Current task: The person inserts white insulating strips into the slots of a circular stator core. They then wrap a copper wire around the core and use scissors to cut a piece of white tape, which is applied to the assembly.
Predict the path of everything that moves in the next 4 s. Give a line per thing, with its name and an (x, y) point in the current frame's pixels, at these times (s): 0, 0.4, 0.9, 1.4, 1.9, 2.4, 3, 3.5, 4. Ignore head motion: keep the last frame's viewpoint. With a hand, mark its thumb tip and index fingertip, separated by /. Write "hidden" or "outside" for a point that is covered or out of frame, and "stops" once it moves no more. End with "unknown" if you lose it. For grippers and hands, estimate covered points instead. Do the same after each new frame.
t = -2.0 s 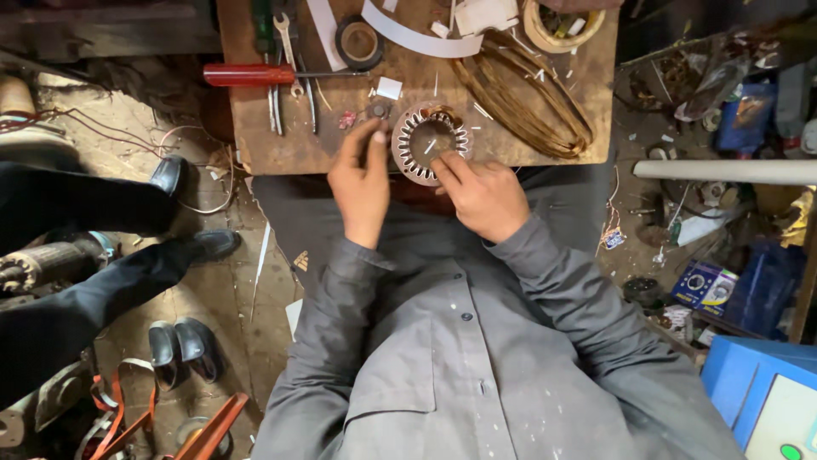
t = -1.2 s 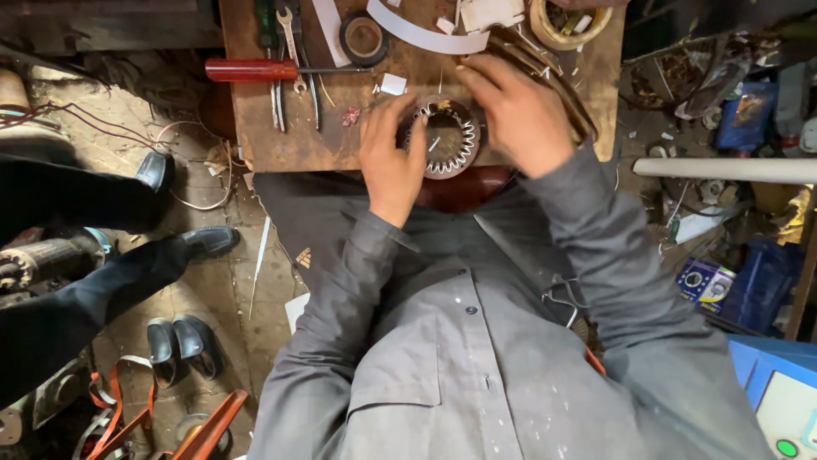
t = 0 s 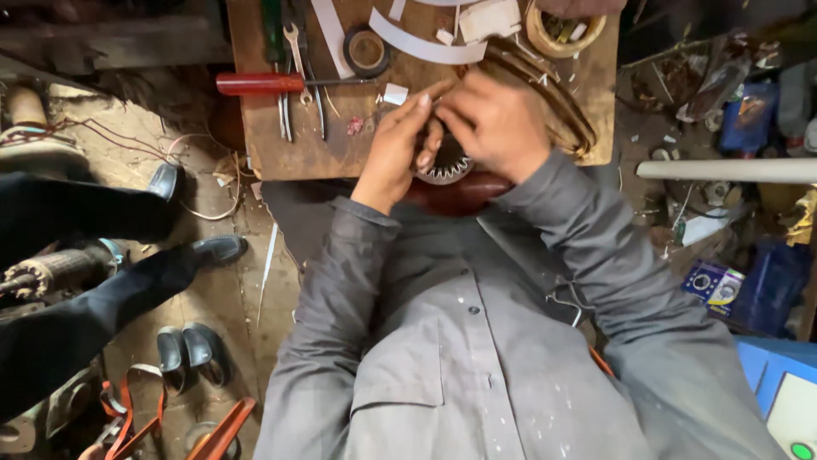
copper wire coil: (546, 92) (546, 92) (546, 92) (546, 92) (542, 104) (533, 108) (564, 130) (571, 153) (564, 161)
left hand: (422, 97)/(446, 96) (422, 98)/(454, 103) (429, 106)/(445, 98) (408, 102)/(401, 96) (398, 164)/(380, 148) (447, 135)/(430, 114) (503, 89)/(475, 32) (514, 179)/(521, 90) (503, 184)/(492, 115)
right hand: (450, 99)/(458, 95) (461, 94)/(466, 88) (473, 98)/(476, 91) (601, 118)/(607, 116) (548, 106)/(559, 100) (548, 123)/(552, 116) (534, 171)/(542, 165) (553, 189)/(550, 181) (551, 190)/(549, 185)

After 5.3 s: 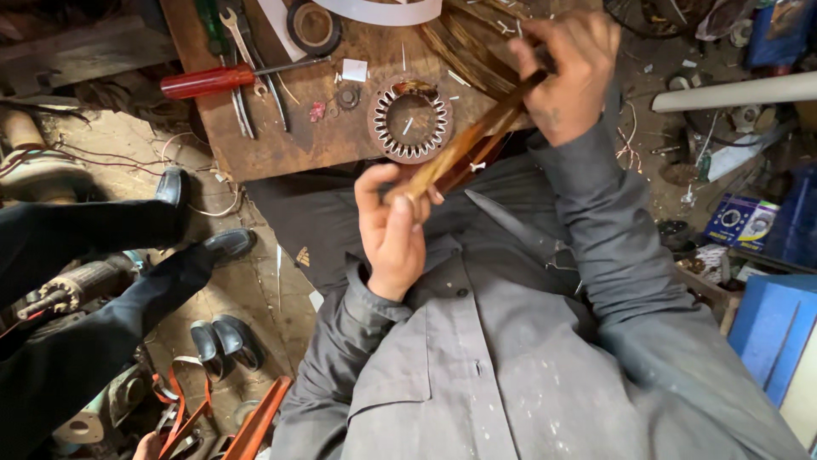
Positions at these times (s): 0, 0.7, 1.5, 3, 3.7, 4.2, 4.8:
copper wire coil: (475, 141) (470, 117) (511, 135) (485, 103) (431, 117) (423, 125) (426, 123)
left hand: (403, 202)/(394, 172) (373, 153)/(376, 130) (393, 155)/(376, 120) (403, 125)/(392, 104) (366, 126)/(357, 89) (374, 132)/(367, 90) (390, 128)/(392, 113)
right hand: (518, 44)/(529, 22) (477, 160)/(454, 145) (470, 159)/(465, 150) (443, 131)/(443, 125) (444, 123)/(441, 119) (435, 121)/(432, 116) (445, 144)/(435, 120)

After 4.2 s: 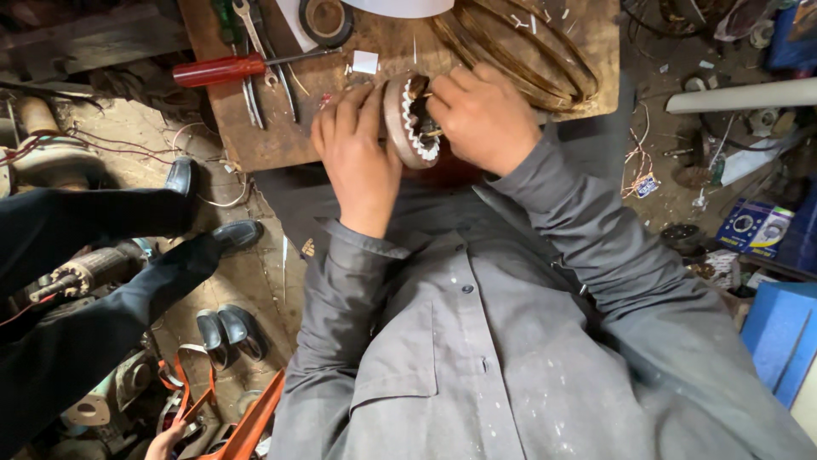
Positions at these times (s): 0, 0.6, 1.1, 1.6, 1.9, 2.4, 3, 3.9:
circular stator core: (411, 120) (427, 111) (416, 105) (423, 112) (421, 110) (429, 113) stops
copper wire coil: (434, 121) (438, 119) (440, 117) (447, 120) (449, 119) (427, 112) (405, 119) (423, 112)
left hand: (384, 128)/(378, 85) (400, 124)/(403, 109) (391, 117)/(392, 103) (387, 116)/(394, 104) (386, 118)/(393, 105) (415, 143)/(415, 130) (399, 147)/(391, 137) (409, 142)/(410, 126)
right hand: (446, 118)/(443, 112) (456, 141)/(446, 116) (440, 97)/(443, 84) (443, 104)/(443, 88) (464, 97)/(462, 82) (451, 134)/(446, 121) (453, 135)/(443, 121) (458, 123)/(450, 110)

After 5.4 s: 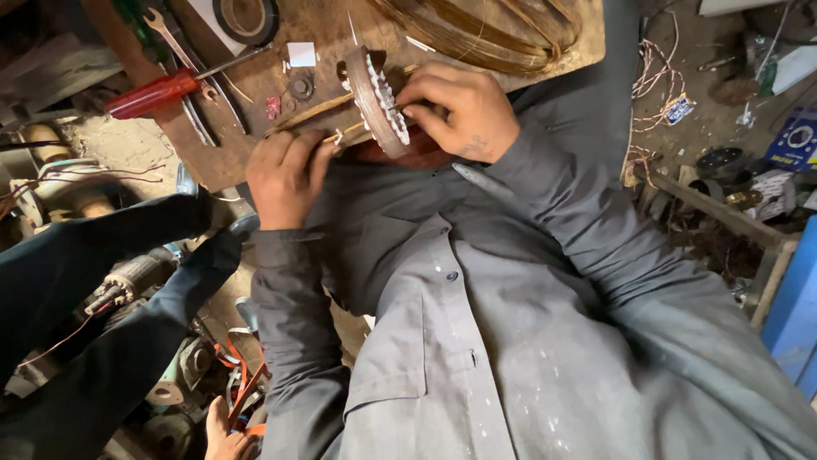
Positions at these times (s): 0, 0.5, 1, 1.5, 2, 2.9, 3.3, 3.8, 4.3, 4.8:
circular stator core: (377, 103) (369, 106) (363, 110) (358, 129) (341, 130) (328, 116) (313, 135) (284, 134) stops
copper wire coil: (345, 119) (340, 130) (330, 135) (310, 150) (234, 188) (222, 206) (192, 229) (145, 254) stops
large metal scissors: (495, 190) (495, 190) hidden hidden hidden (500, 221) (513, 228) (524, 227) (540, 225) (375, 190)
left hand: (336, 142)/(318, 132) (337, 108)/(343, 87) (337, 94)/(331, 81) (316, 53)/(293, 33) (370, 99)/(335, 30) (352, 54)/(331, 18) (354, 62)/(325, 21) (273, 49)/(248, 34) outside/(171, 12) (320, 93)/(300, 69)
right hand: (409, 112)/(407, 100) (415, 80)/(413, 64) (406, 83)/(407, 67) (401, 95)/(405, 70) (406, 90)/(409, 68) (523, 199)/(517, 189) (553, 223)/(548, 214) (566, 231)/(562, 208) (589, 257)/(584, 196) (437, 251)/(416, 177)

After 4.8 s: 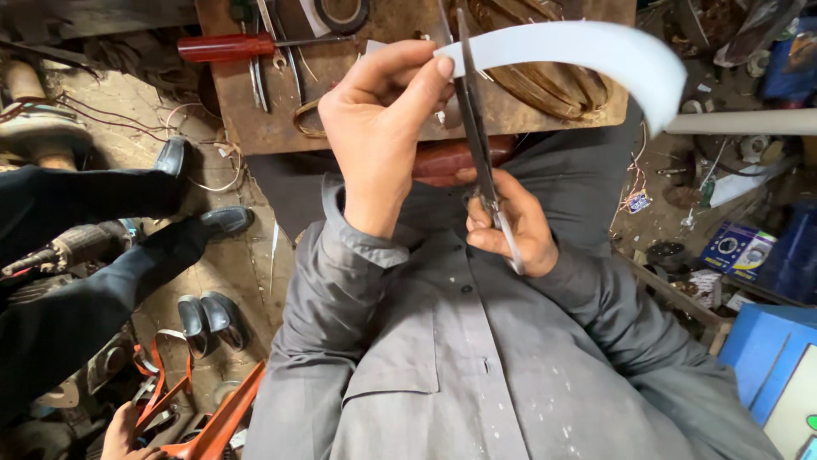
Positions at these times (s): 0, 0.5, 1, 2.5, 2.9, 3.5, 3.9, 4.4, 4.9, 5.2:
large metal scissors: (479, 147) (483, 155) (474, 146) (501, 157) (501, 156) (493, 163) (512, 222) (503, 231) stops
long curved white insulating strip: (581, 45) (578, 50) (481, 229) (570, 113) (611, 85) (595, 136) (383, 76) (532, 196) (575, 205) (542, 212)
left hand: (439, 63)/(426, 40) (448, 83)/(441, 60) (458, 105)/(446, 112) (482, 100)/(482, 87) (480, 102)/(482, 89) (472, 106)/(466, 110) (333, 24)/(328, 22) (462, 155)/(458, 148) (385, 44)/(365, 30) (446, 170)/(441, 150)
right hand: (474, 242)/(464, 175) (466, 230)/(464, 175) (464, 235)/(460, 188) (475, 228)/(484, 168) (479, 229)/(484, 168) (474, 224)/(481, 182) (527, 260)/(523, 211) (499, 242)/(533, 173) (559, 189)/(561, 178) (524, 193)/(526, 183)

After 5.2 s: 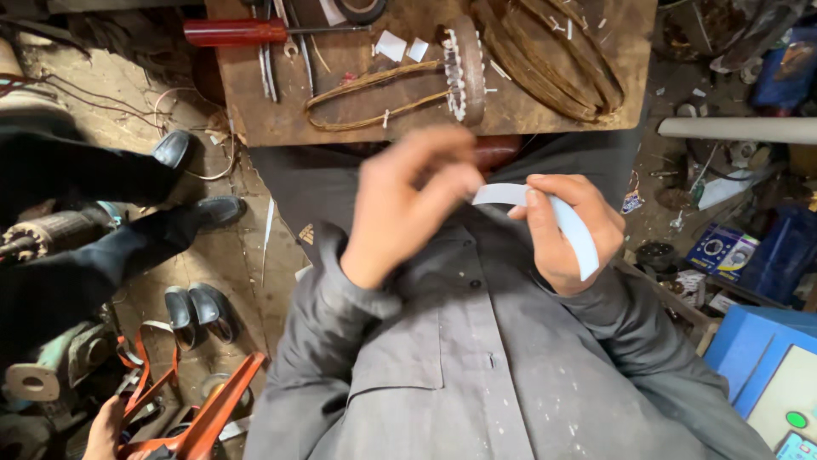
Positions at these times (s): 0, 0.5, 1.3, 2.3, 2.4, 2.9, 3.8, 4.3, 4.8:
large metal scissors: (513, 225) (526, 233) (533, 195) (507, 187) (505, 184) (499, 159) (510, 169) (519, 223) (518, 218)
long curved white insulating strip: (555, 208) (490, 132) (617, 95) (493, 209) (508, 228) (542, 110) (583, 123) (461, 197) (528, 214)
left hand: (460, 164)/(454, 144) (429, 147)/(427, 118) (493, 106)/(488, 86) (496, 138)/(481, 139) (492, 137)/(478, 140) (471, 96)/(453, 62) (492, 124)/(485, 118) (452, 140)/(433, 141) (489, 181)/(478, 178)
right hand: (536, 189)/(539, 179) (557, 261)/(562, 229) (518, 275)/(510, 203) (484, 238)/(486, 201) (485, 244)/(484, 202) (480, 237)/(481, 184) (485, 227)/(487, 185) (518, 257)/(521, 211) (509, 222)/(528, 184)

